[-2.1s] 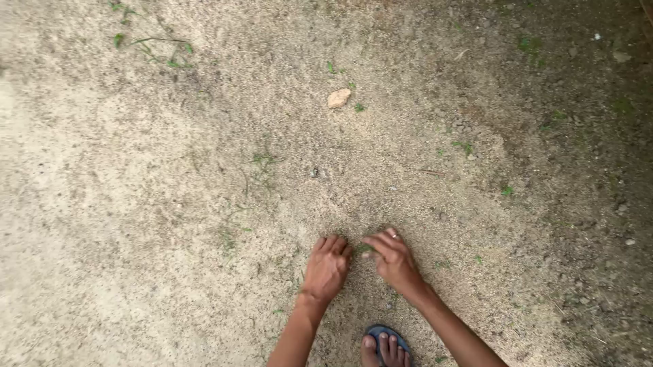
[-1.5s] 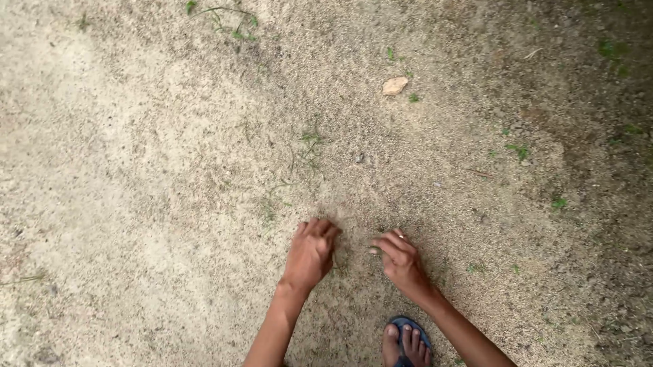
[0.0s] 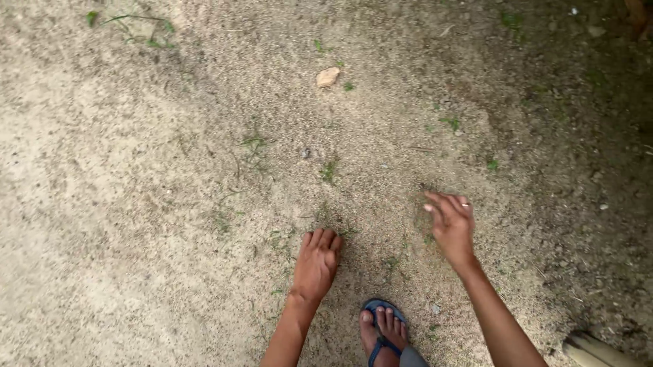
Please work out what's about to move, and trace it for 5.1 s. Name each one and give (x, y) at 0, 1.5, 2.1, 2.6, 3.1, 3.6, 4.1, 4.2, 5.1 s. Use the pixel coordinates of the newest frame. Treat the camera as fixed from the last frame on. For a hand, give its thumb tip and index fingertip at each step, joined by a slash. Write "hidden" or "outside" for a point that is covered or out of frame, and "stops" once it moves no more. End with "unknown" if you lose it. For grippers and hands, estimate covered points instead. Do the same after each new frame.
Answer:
small green weed tuft: (493, 164) (493, 164) (495, 175) (496, 185) hidden hidden hidden hidden hidden
left hand: (332, 255)/(338, 244) (376, 211)/(361, 214) (386, 220)/(374, 222) (392, 222)/(379, 226) (400, 225)/(386, 227) (401, 228)/(388, 227) (400, 229)/(387, 226) (400, 224)/(387, 223) (394, 225)/(384, 225)
right hand: (433, 212)/(424, 200) (494, 171)/(505, 156) (505, 172)/(504, 162) (516, 189)/(506, 181) (510, 200)/(506, 189) (538, 202)/(530, 193) (537, 192)/(526, 178) (546, 195)/(538, 180) (528, 184)/(522, 176)

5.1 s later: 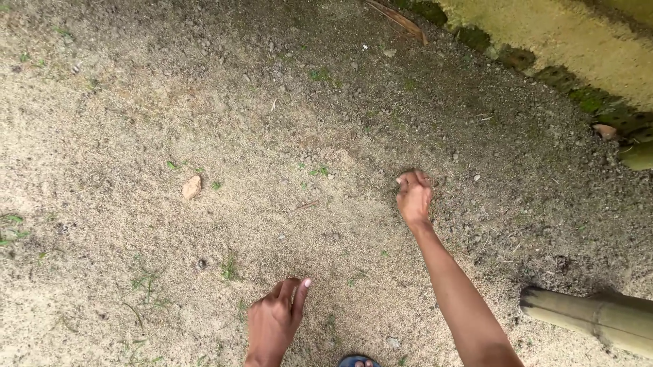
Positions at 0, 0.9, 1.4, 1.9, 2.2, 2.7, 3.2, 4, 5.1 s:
small leafy green weed: (320, 171) (320, 171) (305, 170) (290, 169) (287, 169) (280, 168) (279, 172) (277, 177) (293, 169)
left hand: (303, 284)/(300, 286) (289, 280)/(285, 290) (280, 285)/(277, 293) (266, 286)/(265, 295) (261, 287)/(259, 296) (255, 289)/(255, 300) (255, 287)/(254, 298) (251, 291)/(249, 301) (253, 294)/(254, 303)
right hand: (408, 183)/(401, 179) (347, 160)/(332, 160) (325, 173)/(311, 170) (299, 183)/(290, 189) (301, 164)/(288, 167) (288, 172)/(279, 170) (261, 174)/(256, 172) (287, 187)/(278, 185) (299, 167)/(290, 167)

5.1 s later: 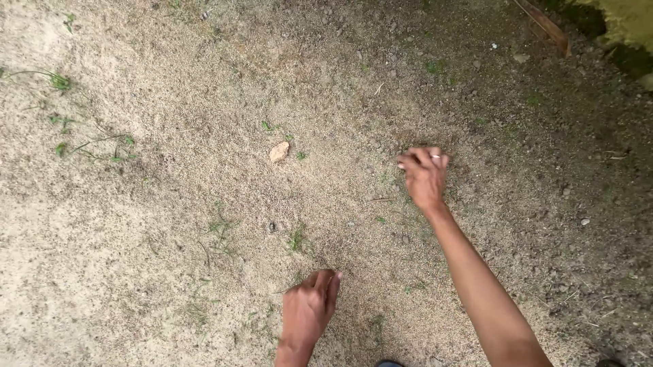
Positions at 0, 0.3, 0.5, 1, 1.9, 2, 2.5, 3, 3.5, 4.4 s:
small leafy green weed: (402, 161) (417, 167) (424, 168) hidden hidden hidden hidden hidden hidden hidden
left hand: (335, 274)/(332, 282) (335, 283)/(332, 286) (331, 294)/(327, 299) (298, 274)/(281, 282) (289, 111)/(290, 115) (291, 114)/(293, 118) (282, 120)/(283, 122) (290, 123)/(290, 118) (283, 116)/(285, 103) (278, 102)/(281, 98)
right hand: (408, 161)/(399, 158) (426, 162)/(413, 162) (431, 170)/(428, 163) (424, 198)/(423, 183) (420, 97)/(400, 78) (415, 105)/(399, 98) (363, 139)/(354, 139) (339, 124)/(329, 129) (329, 100)/(314, 96) (319, 93)/(308, 92)

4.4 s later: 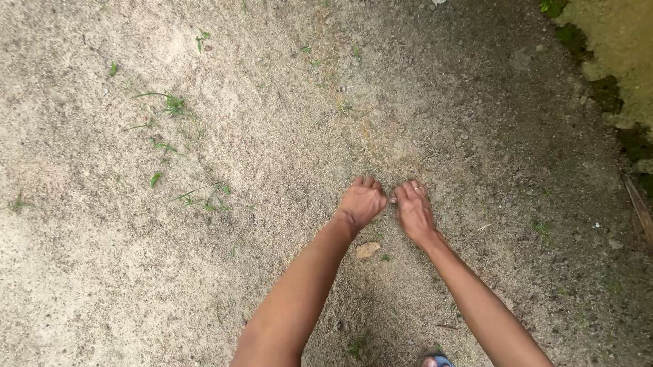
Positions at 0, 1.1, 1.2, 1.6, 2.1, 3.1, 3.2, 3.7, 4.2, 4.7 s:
left hand: (370, 202)/(373, 196) (375, 224)/(371, 217) (372, 223)/(387, 211) (363, 218)/(366, 212) (361, 212)/(361, 208) (356, 213)/(355, 208) (361, 216)/(359, 211) (359, 220)/(361, 209) (358, 221)/(363, 211) (367, 221)/(361, 213)
right hand: (409, 201)/(398, 195) (387, 226)/(385, 219) (389, 224)/(385, 223) (386, 229)/(379, 220) (376, 223)/(379, 211) (397, 232)/(395, 222) (385, 236)/(388, 218) (402, 213)/(386, 214) (398, 232)/(385, 227) (391, 230)/(380, 227)

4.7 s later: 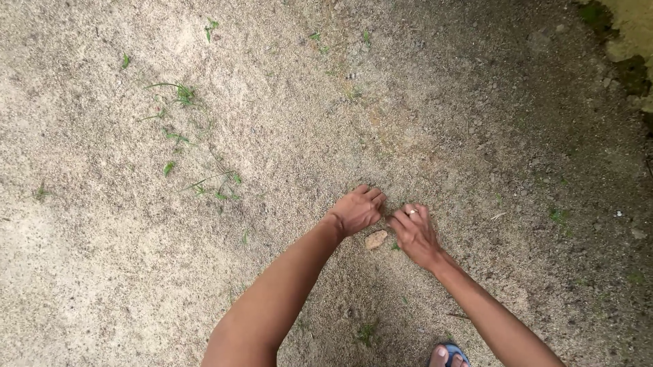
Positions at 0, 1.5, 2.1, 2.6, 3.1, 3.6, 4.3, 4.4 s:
long-stemmed grass weed: (219, 186) (219, 186) (189, 211) (187, 201) (201, 210) hidden hidden hidden
left hand: (375, 212)/(369, 204) (279, 178)/(288, 159) (237, 186)/(233, 182) (223, 176)/(219, 172) (142, 201)/(144, 194) (185, 210)/(181, 199) (178, 189)/(179, 191) (181, 190)/(187, 191)
right hand: (400, 221)/(389, 219) (366, 223)/(358, 200) (374, 213)/(335, 206) (340, 196)/(339, 188) (302, 203)/(295, 198) (264, 193)/(254, 173) (250, 198)/(252, 199) (244, 197)/(248, 194)

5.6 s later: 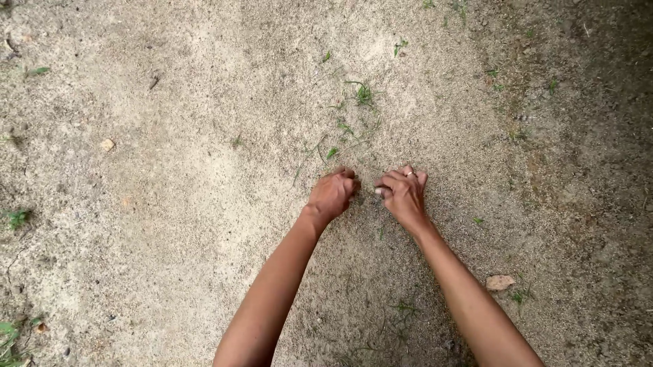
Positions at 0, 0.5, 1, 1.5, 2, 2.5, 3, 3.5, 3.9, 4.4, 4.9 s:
left hand: (345, 192)/(354, 188) (353, 183)/(352, 174) (348, 186)/(346, 181) (320, 195)/(327, 185) (274, 214)/(283, 209) (172, 218)/(174, 221) (119, 266)/(118, 266) outside outside (182, 246)/(187, 230) (218, 157)/(225, 141)
right hand: (381, 187)/(377, 186) (383, 214)/(379, 218) (396, 211)/(387, 219) (383, 224)/(379, 227) (368, 230)/(361, 231) (358, 259)/(375, 248) (347, 145)/(349, 135) (221, 202)/(232, 197) (185, 189)/(189, 190) (248, 151)/(241, 142) (257, 147)/(248, 145)

